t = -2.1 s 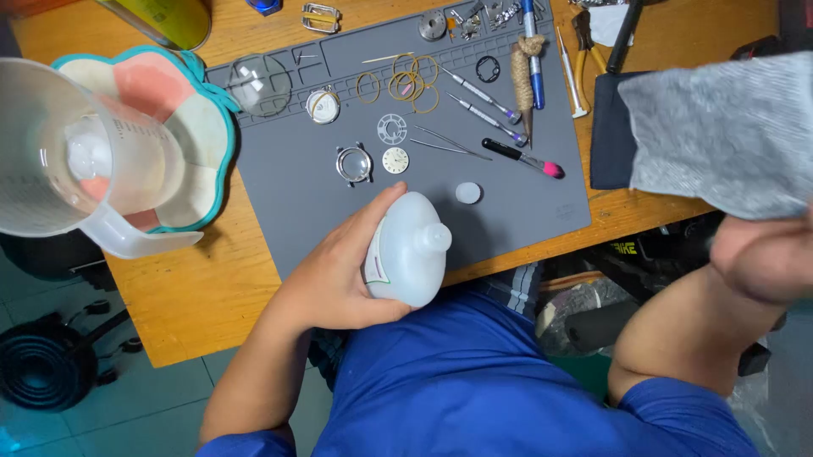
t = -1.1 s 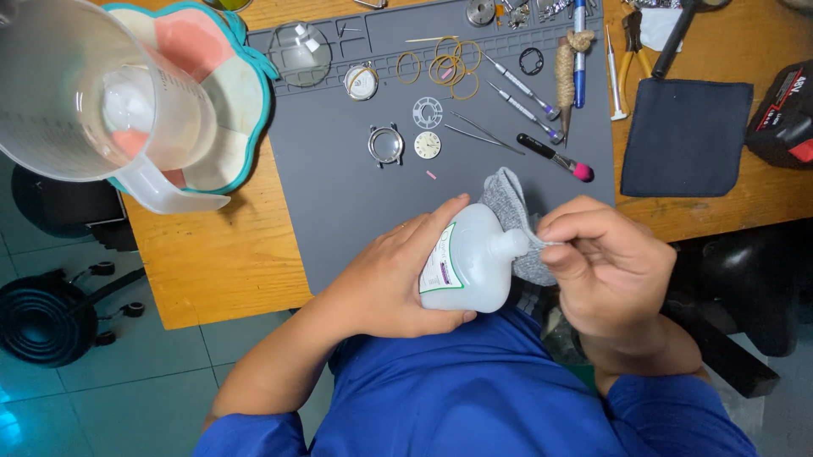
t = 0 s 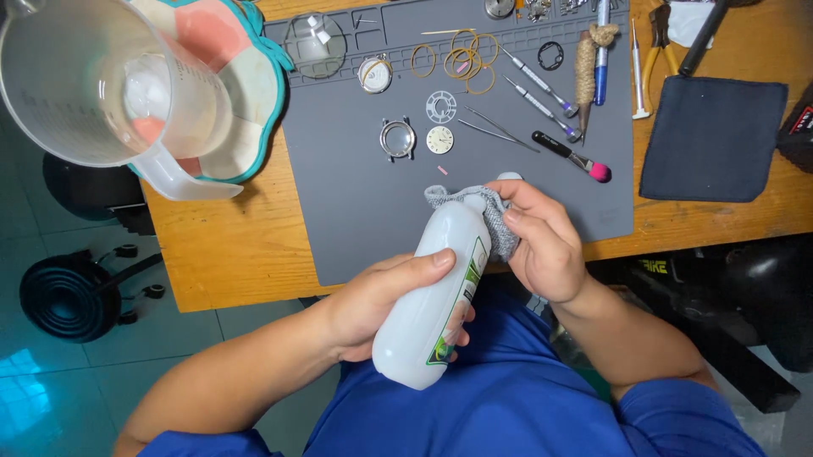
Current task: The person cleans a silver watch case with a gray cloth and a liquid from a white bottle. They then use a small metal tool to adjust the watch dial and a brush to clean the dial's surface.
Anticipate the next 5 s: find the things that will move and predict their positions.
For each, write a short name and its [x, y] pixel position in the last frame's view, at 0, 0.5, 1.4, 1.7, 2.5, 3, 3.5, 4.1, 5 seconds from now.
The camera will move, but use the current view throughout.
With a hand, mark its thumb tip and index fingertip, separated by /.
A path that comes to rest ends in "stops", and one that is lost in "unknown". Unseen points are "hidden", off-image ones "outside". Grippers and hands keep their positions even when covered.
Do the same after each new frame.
white plastic bottle: [433, 294] [539, 313] [807, 164] [807, 129] [665, 137] stops
gray cloth: [493, 218] [556, 239] [745, 300] [692, 306] [527, 241] [424, 219] [403, 196] [411, 203] [419, 208]
silver watch case: [398, 138] [398, 138] [398, 138] [398, 138] [398, 138] [408, 176] [399, 176] [402, 181] [409, 185]
left hand: [448, 257]/[476, 293] [517, 376]/[550, 252] [723, 221]/outside [750, 188]/outside [404, 177]/[381, 113] [403, 199]/[402, 148] [401, 199]/[391, 148] [398, 209]/[400, 154] [410, 208]/[408, 159]
right hand: [508, 217]/[483, 190] [623, 320]/[611, 281] outside [774, 275]/[750, 259] [562, 191]/[542, 187] [424, 176]/[414, 164] [382, 216]/[392, 167] [389, 259]/[389, 180] [422, 174]/[413, 172]

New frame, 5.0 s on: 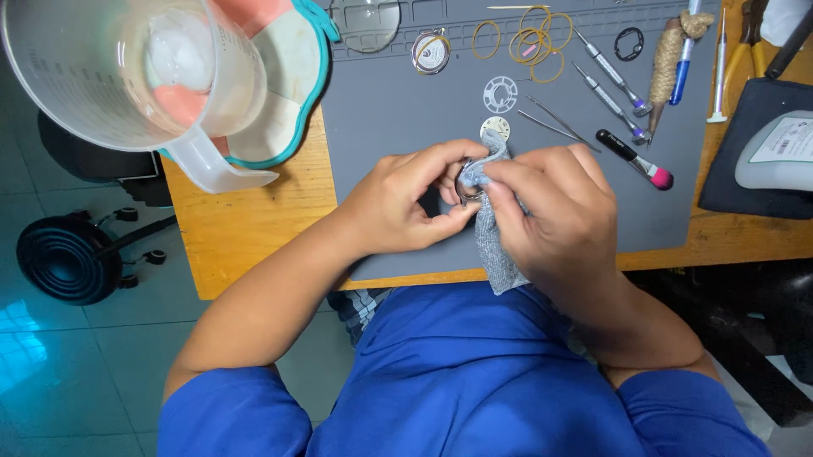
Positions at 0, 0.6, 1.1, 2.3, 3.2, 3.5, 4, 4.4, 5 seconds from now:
gray cloth: [493, 213] [490, 216] [518, 214] [506, 191] [512, 178] [511, 179] [513, 168] [509, 174] [513, 176]
silver watch case: [471, 182] [470, 183] [475, 186] [463, 191] [464, 203] [458, 205] [458, 204] [453, 207] [449, 205]
left hand: [475, 209]/[483, 156] [466, 215]/[483, 163] [481, 219]/[491, 152] [476, 215]/[475, 161] [468, 216]/[471, 172] [466, 227]/[469, 176] [463, 217]/[464, 174] [467, 226]/[460, 176] [467, 232]/[461, 173]
right hand: [498, 174]/[490, 173] [485, 196]/[475, 197] [533, 181]/[529, 174] [463, 244]/[472, 179] [460, 248]/[481, 210] [468, 272]/[484, 209] [455, 242]/[477, 211] [447, 253]/[477, 213] [468, 245]/[472, 212]

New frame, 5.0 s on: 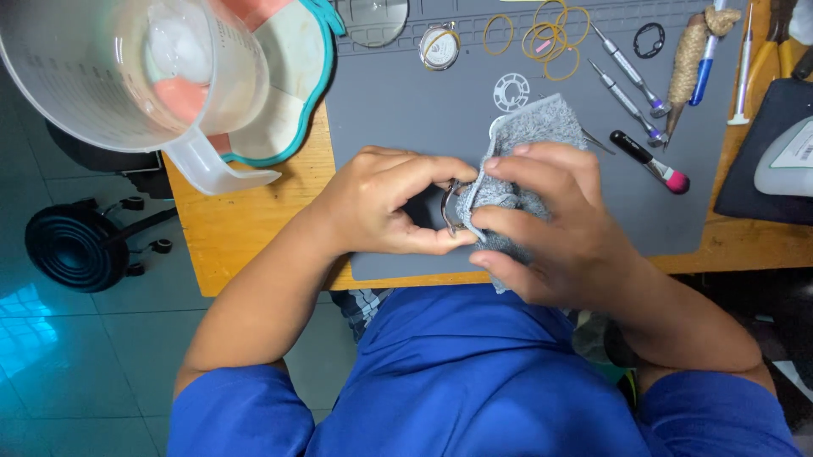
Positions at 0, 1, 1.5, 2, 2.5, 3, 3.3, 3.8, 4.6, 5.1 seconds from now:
gray cloth: [523, 180] [528, 164] [529, 164] [531, 178] [534, 169] [533, 179] [527, 179] [527, 183] [525, 190] [528, 191]
silver watch case: [456, 207] [469, 186] [466, 185] [464, 185] [466, 188] [471, 182] [470, 175] [470, 175] [460, 164] [462, 171]
left hand: [473, 237]/[469, 176] [475, 236]/[478, 160] [476, 236]/[473, 163] [472, 238]/[470, 161] [480, 238]/[471, 167] [475, 214]/[480, 174] [476, 216]/[477, 161] [477, 209]/[474, 162] [466, 185]/[474, 163] [471, 196]/[474, 168]
right hand: [475, 252]/[480, 217] [483, 181]/[479, 182] [485, 177]/[478, 183] [483, 184]/[486, 182] [478, 198]/[478, 203] [489, 201]/[487, 186] [493, 183]/[483, 189] [484, 185]/[478, 180] [484, 192]/[467, 184] [499, 190]/[476, 184]

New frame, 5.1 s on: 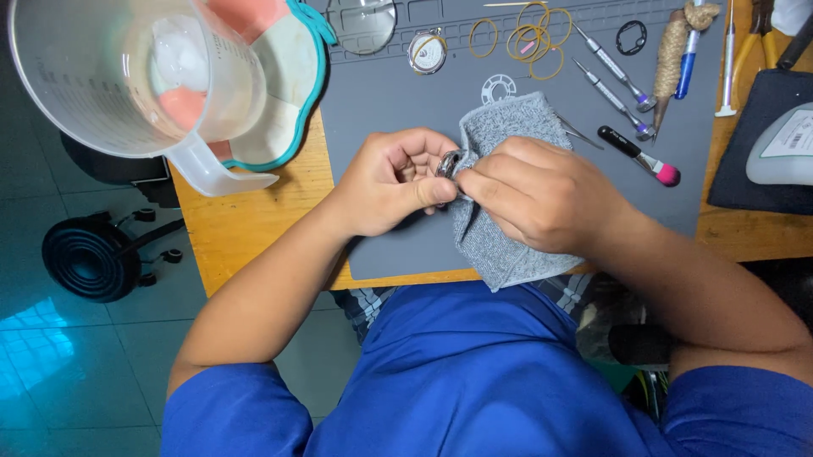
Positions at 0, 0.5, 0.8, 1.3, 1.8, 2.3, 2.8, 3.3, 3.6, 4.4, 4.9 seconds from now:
gray cloth: [508, 184] [506, 188] [510, 192] [501, 205] [499, 183] [502, 174] [504, 168] [510, 166] [516, 178] [514, 184] [507, 184]
silver watch case: [448, 169] [448, 169] [455, 178] [453, 191] [447, 183] [452, 203] [448, 202] [461, 209] [465, 191] stops
left hand: [457, 192]/[460, 166] [453, 176]/[456, 166] [473, 226]/[456, 156] [480, 224]/[462, 163] [474, 212]/[455, 157] [468, 243]/[463, 177] [464, 241]/[466, 173] [465, 247]/[480, 183] [462, 210]/[483, 161] [475, 208]/[474, 157] [469, 220]/[475, 161]
right hand: [480, 184]/[459, 180] [477, 176]/[468, 177] [468, 197]/[448, 204] [478, 189]/[466, 188] [473, 198]/[470, 192] [472, 228]/[482, 184] [468, 237]/[485, 191] [488, 194]/[488, 180] [501, 171]/[492, 164] [496, 190]/[505, 191] [490, 181]/[496, 172]

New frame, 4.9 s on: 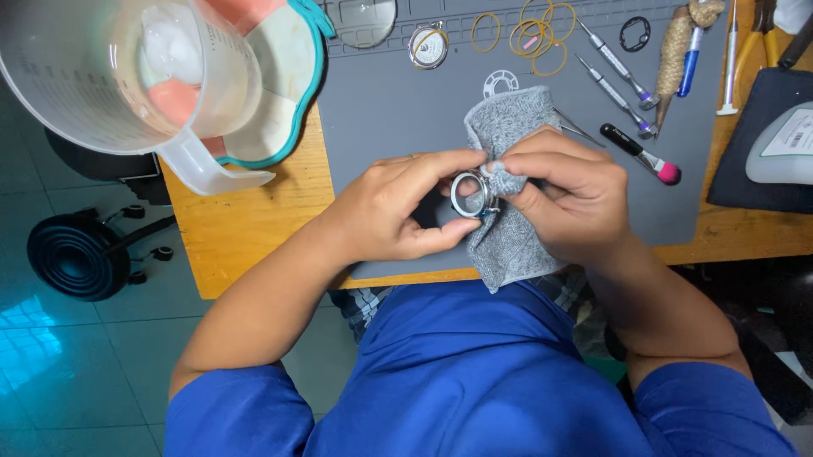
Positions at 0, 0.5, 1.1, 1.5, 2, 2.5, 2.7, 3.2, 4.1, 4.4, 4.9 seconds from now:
gray cloth: [511, 185] [511, 176] [513, 169] [516, 168] [514, 153] [509, 162] [510, 161] [507, 164] [508, 164] [516, 157] [506, 154]
silver watch case: [471, 194] [466, 193] [473, 187] [474, 186] [461, 190] [466, 194] [466, 192] [466, 213] [471, 208] stops
left hand: [473, 221]/[480, 162] [465, 213]/[467, 133] [478, 211]/[471, 139] [476, 212]/[465, 130] [471, 219]/[451, 131] [471, 219]/[449, 142] [470, 220]/[445, 140] [471, 245]/[463, 148] [470, 240]/[466, 136] [472, 242]/[466, 137] [474, 238]/[472, 142]
right hand: [494, 182]/[499, 173] [494, 173]/[500, 181] [498, 164]/[504, 168] [501, 163]/[507, 177] [491, 230]/[478, 192] [522, 220]/[505, 188] [521, 216]/[504, 182] [502, 229]/[489, 199] [474, 230]/[494, 196] [481, 233]/[508, 221] [476, 228]/[489, 192]

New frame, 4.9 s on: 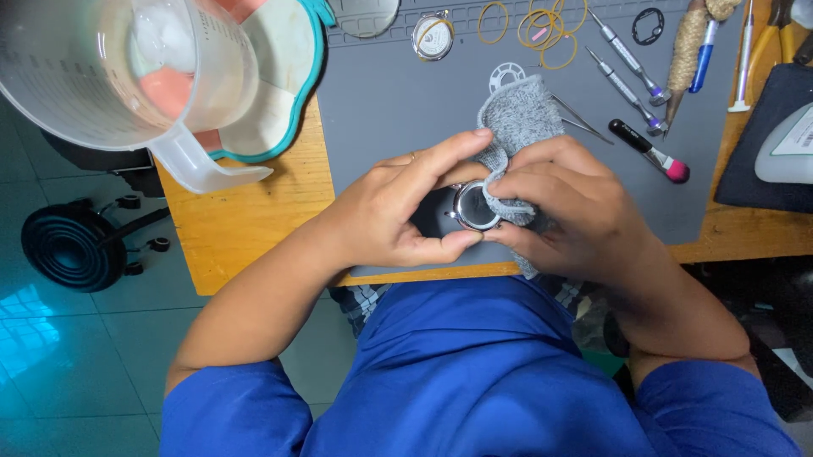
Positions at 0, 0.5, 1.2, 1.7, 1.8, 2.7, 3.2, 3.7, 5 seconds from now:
gray cloth: [516, 152] [518, 153] [522, 153] [512, 165] [508, 160] [496, 170] [512, 168] [523, 172] [520, 161]
silver watch case: [478, 206] [479, 207] [480, 210] [468, 201] [470, 208] [467, 185] [465, 172] [453, 142] [465, 160]
left hand: [480, 238]/[480, 139] [480, 238]/[479, 136] [479, 241]/[480, 140] [475, 231]/[456, 135] [478, 235]/[461, 138] [464, 237]/[456, 150] [463, 191]/[475, 139] [427, 118]/[470, 149] [430, 145]/[479, 152]
right hand: [482, 228]/[496, 191] [488, 235]/[510, 187] [482, 225]/[508, 204] [477, 249]/[481, 199] [470, 252]/[476, 196] [480, 253]/[464, 215] [555, 185]/[513, 168] [549, 160]/[529, 121] [556, 150]/[541, 116]

